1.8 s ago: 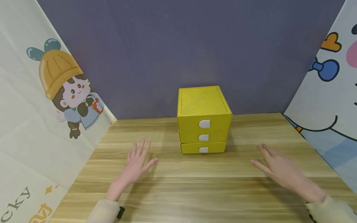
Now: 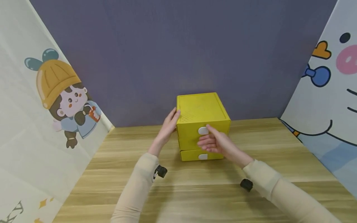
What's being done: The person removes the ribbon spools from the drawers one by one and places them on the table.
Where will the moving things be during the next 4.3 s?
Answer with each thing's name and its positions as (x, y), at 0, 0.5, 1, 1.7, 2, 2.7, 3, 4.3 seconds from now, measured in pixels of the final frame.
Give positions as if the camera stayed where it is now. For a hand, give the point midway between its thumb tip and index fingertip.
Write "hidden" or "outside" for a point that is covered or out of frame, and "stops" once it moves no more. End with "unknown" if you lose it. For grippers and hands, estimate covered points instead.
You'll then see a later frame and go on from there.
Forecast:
yellow top drawer with white handle: (204, 129) (203, 129) (203, 129) (204, 132) (204, 134) (205, 138) (206, 140) (207, 146)
right hand: (205, 133) (203, 132) (203, 132) (204, 137) (205, 139) (206, 146) (207, 148) (209, 156)

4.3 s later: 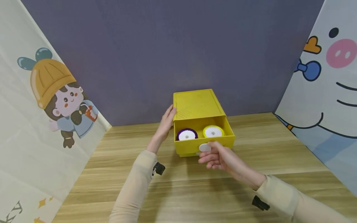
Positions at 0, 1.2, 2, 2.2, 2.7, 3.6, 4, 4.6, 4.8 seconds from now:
yellow top drawer with white handle: (204, 141) (205, 147) stops
purple ribbon spool: (187, 136) (187, 136) (187, 136) (187, 136) (187, 136) (182, 143) (182, 143) (183, 137) (183, 137)
right hand: (205, 151) (207, 157) (208, 168) (208, 169) (193, 140) (185, 145) (186, 146) (188, 137) (190, 137)

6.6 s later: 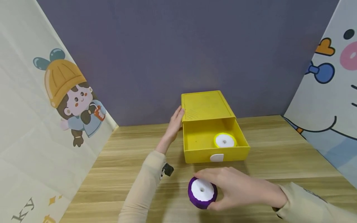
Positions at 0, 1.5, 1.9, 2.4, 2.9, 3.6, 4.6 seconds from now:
purple ribbon spool: (202, 191) (192, 183) stops
right hand: (202, 193) (192, 187) (192, 186) (191, 186) (192, 186) (195, 187) (212, 139)

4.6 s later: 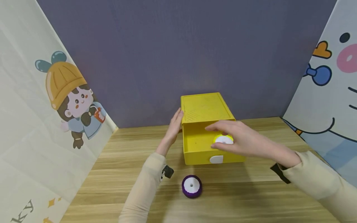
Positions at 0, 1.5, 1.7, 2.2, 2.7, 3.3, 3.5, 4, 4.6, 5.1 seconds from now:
yellow ribbon spool: (224, 141) (223, 143) (222, 142) (222, 142) (228, 127) (251, 121) (258, 125) (266, 137) (263, 151) (254, 166)
right hand: (211, 140) (224, 143) (223, 143) (222, 144) (228, 130) (249, 125) (256, 128) (264, 140) (261, 155) (256, 172)

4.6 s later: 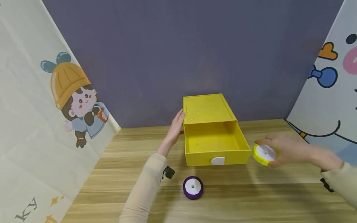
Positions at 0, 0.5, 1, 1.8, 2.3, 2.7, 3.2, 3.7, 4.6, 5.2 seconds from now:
yellow ribbon spool: (266, 154) (256, 168) (247, 176) (234, 183) (226, 187) (220, 188) (215, 187) stops
right hand: (263, 157) (258, 174) (251, 182) (235, 189) (227, 192) (221, 192) (217, 192) (216, 191) (213, 188) (218, 167)

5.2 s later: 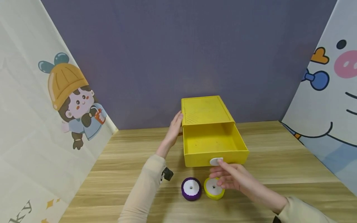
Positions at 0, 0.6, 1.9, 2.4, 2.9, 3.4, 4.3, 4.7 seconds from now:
yellow top drawer with white handle: (215, 153) (215, 153) (213, 147) (212, 142) (211, 138) (210, 134) (209, 131) (209, 131)
right hand: (216, 167) (217, 164) (214, 155) (213, 149) (211, 143) (210, 139) (209, 135) (210, 137)

